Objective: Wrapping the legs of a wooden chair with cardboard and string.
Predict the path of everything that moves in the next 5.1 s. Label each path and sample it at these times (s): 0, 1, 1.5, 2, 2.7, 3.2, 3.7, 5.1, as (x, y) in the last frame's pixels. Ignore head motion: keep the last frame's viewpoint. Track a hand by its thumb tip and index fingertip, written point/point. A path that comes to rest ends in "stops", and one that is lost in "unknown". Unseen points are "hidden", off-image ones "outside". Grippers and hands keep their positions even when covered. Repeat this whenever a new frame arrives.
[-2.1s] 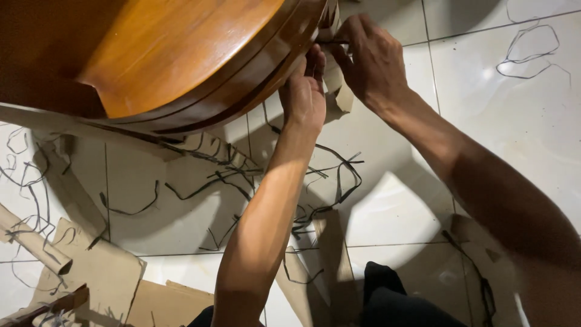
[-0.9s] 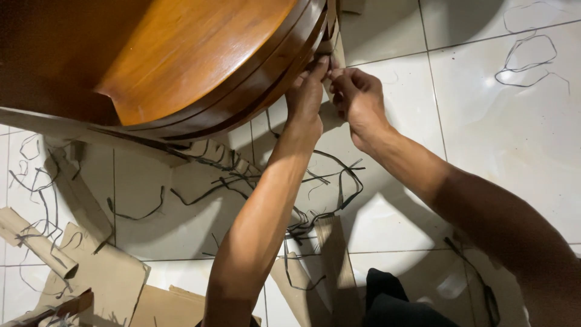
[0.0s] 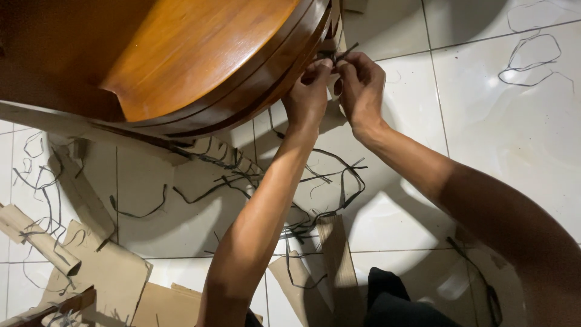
dark string piece: (334, 58) (326, 54) (318, 71) stops
dark string piece: hidden hidden hidden hidden (287, 213) (304, 196) (315, 164) hidden
long dark string piece: (312, 172) (312, 172) (297, 156) (287, 171) (268, 166) stops
left hand: (326, 65)/(325, 67) (304, 75)/(300, 65) (304, 156)/(296, 158) (291, 174)/(289, 174) (315, 212)/(301, 207) (313, 195)/(309, 194) (313, 179)/(314, 178) (298, 83)/(296, 90)
right hand: (340, 61)/(335, 66) (360, 43)/(356, 58) (352, 147)/(349, 149) (336, 157)/(335, 159) (326, 183)/(330, 187) (302, 178)/(306, 192) (316, 123)/(314, 131) (354, 53)/(357, 58)

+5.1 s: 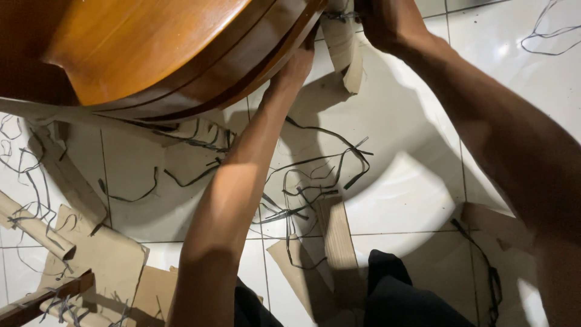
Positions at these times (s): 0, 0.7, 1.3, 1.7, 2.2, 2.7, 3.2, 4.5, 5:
dark string piece: hidden (333, 56) (335, 44) (336, 47) (336, 44) (339, 39) (332, 38) (336, 52) (338, 43)
left hand: (302, 53)/(300, 62) (321, 78)/(323, 78) (326, 53)/(332, 43) (331, 51)/(331, 65) (334, 48)/(335, 66) (310, 56)/(307, 51) (312, 54)/(312, 50) (332, 48)/(335, 57) (330, 51)/(330, 59)
right hand: (368, 13)/(371, 20) (341, 47)/(345, 46) (339, 54)/(334, 53) (337, 52)/(339, 47) (346, 51)/(347, 48) (367, 16)/(370, 27) (347, 38)/(351, 29) (335, 62)/(331, 67) (341, 48)/(340, 52)

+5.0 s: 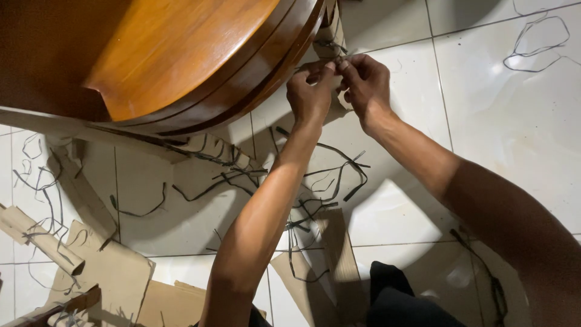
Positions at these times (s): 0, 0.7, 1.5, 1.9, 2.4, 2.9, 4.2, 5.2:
dark string piece: (337, 60) (342, 56) hidden hidden hidden (340, 39) stops
thin dark string piece: (216, 242) (216, 242) (216, 242) (218, 238) (263, 192) (338, 69) (354, 45) (346, 57)
left hand: (330, 68)/(330, 75) (338, 69)/(335, 68) (255, 205)/(256, 196) (235, 230)/(229, 224) (264, 198)/(262, 196) (280, 143)/(279, 138) (315, 73)/(312, 77) (343, 68)/(344, 67)
right hand: (340, 64)/(340, 68) (347, 56)/(344, 70) (331, 126)/(335, 128) (337, 164)/(334, 154) (273, 189)/(270, 167) (384, 55)/(380, 63) (365, 59)/(366, 61) (345, 66)/(337, 57)

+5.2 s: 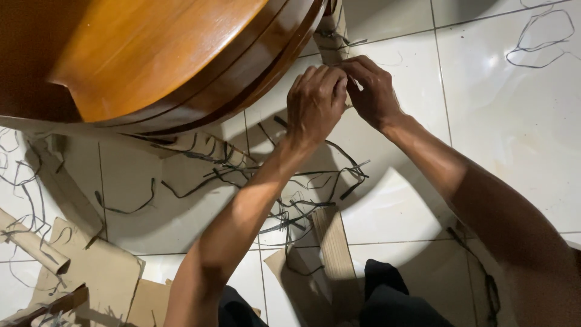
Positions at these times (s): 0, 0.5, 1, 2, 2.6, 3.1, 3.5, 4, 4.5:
left hand: (342, 82)/(343, 82) (330, 80)/(337, 65) (329, 84)/(322, 64) (338, 67)/(337, 88) (318, 79)/(320, 76) (318, 78)/(316, 71) (326, 79)/(325, 72) (336, 71)/(337, 75) (337, 72)/(335, 79)
right hand: (344, 78)/(336, 70) (341, 77)/(338, 73) (347, 76)/(342, 75) (344, 72)/(347, 73) (357, 58)/(363, 63) (359, 56)/(363, 58) (354, 63)/(354, 68) (345, 79)/(342, 86) (341, 73)/(341, 80)

